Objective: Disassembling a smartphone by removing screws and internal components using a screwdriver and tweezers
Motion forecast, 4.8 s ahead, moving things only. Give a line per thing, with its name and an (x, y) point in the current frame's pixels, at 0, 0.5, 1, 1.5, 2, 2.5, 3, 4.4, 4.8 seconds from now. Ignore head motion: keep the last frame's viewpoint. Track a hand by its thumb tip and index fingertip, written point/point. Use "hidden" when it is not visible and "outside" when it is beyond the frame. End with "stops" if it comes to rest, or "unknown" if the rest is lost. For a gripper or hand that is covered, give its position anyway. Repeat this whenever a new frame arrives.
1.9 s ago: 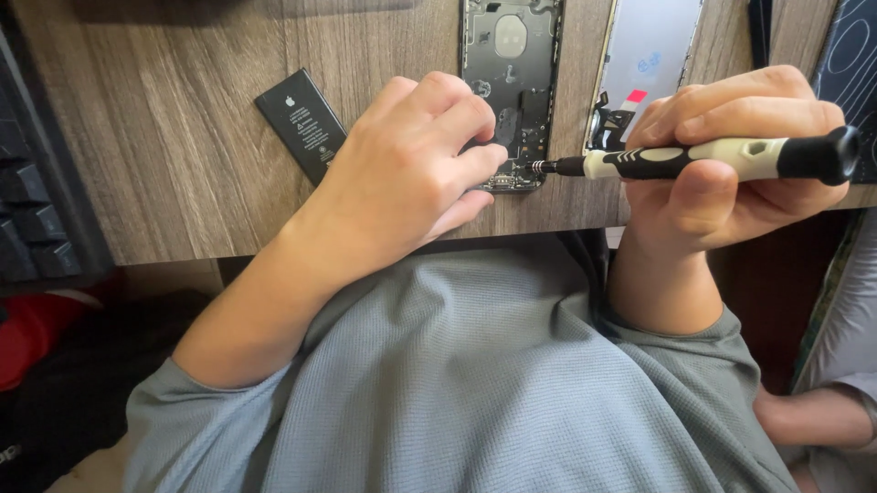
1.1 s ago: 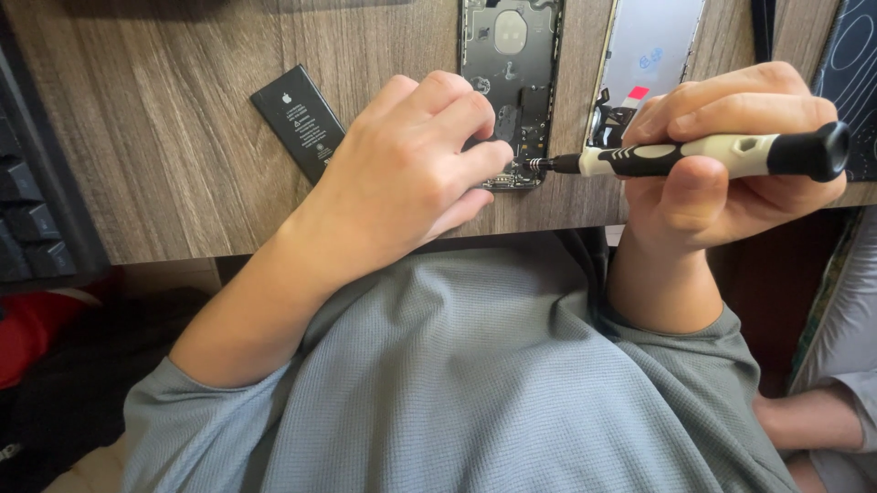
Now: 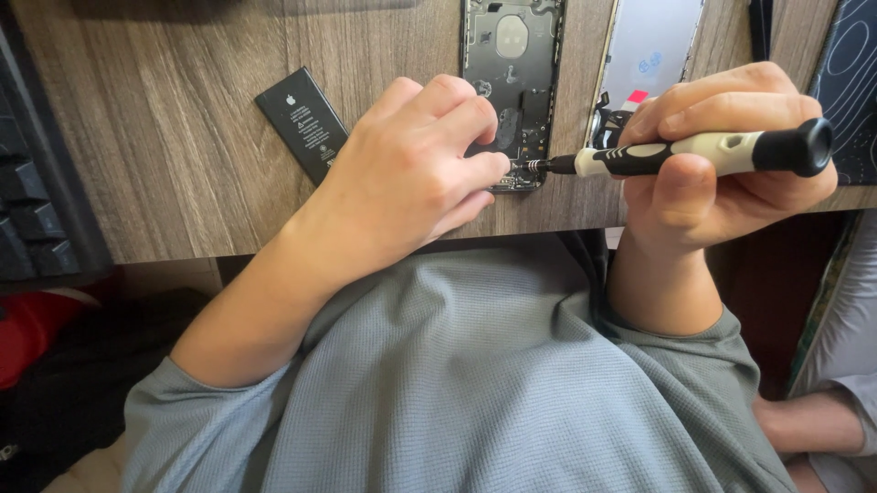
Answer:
black and white screwdriver: (677, 155) (676, 157) (674, 155) (674, 156) (672, 157) (671, 159) (673, 160) (630, 177) (613, 188)
right hand: (690, 167)/(677, 131) (690, 164)/(676, 136) (687, 161)/(673, 135) (685, 164)/(673, 136) (682, 162)/(673, 133) (684, 167)/(676, 133) (686, 168)/(679, 133) (591, 190)/(647, 150) (563, 200)/(601, 122)

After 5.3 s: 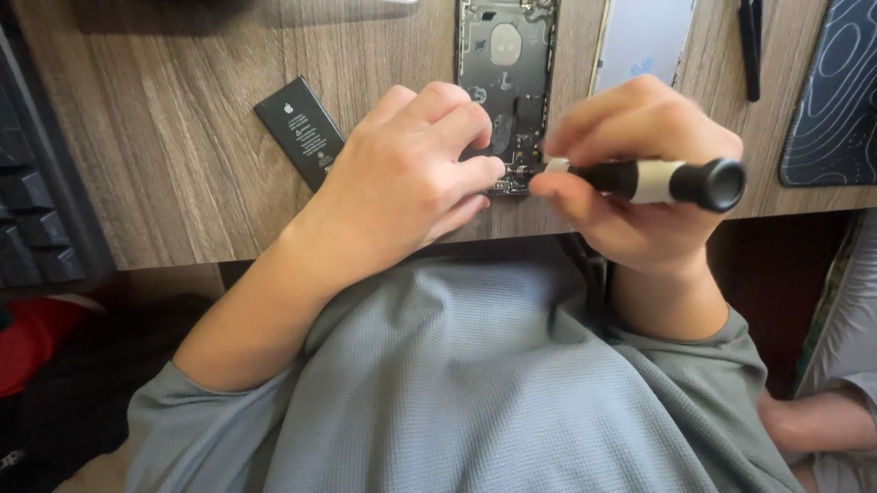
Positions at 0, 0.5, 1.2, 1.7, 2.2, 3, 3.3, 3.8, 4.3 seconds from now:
black and white screwdriver: (619, 179) (590, 184) (591, 182) (585, 173) (597, 191) (600, 189) (610, 175) (606, 176) (598, 170)
right hand: (534, 185)/(594, 140) (557, 185)/(586, 160) (566, 186)/(565, 144) (527, 200)/(606, 122) (538, 193)/(643, 162) (539, 188)/(604, 179) (543, 147)/(613, 118) (582, 192)/(582, 168) (527, 194)/(588, 147)

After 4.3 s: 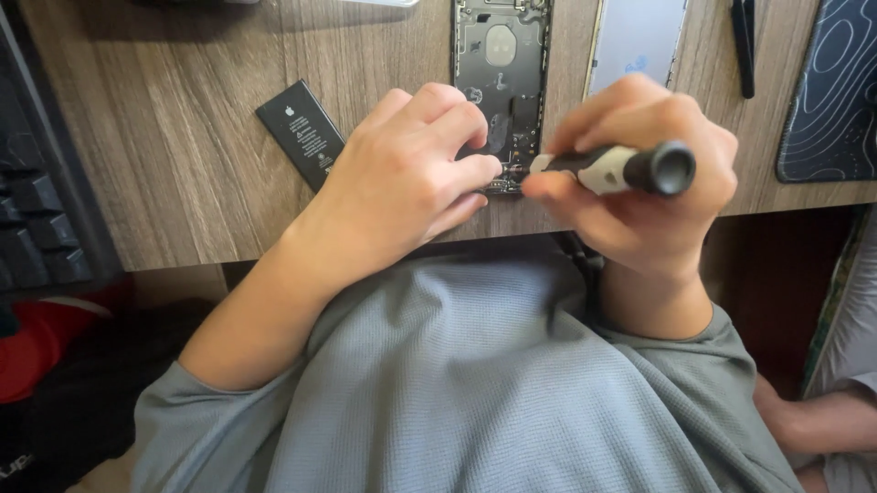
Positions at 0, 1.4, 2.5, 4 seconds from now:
black and white screwdriver: (589, 167) (583, 189) (803, 61) hidden
left hand: (479, 188)/(470, 172) (481, 186)/(467, 174) (474, 200)/(464, 170) (474, 164)/(466, 164)
right hand: (521, 191)/(579, 145) (515, 197)/(573, 160) (846, 79)/(788, 108) unknown

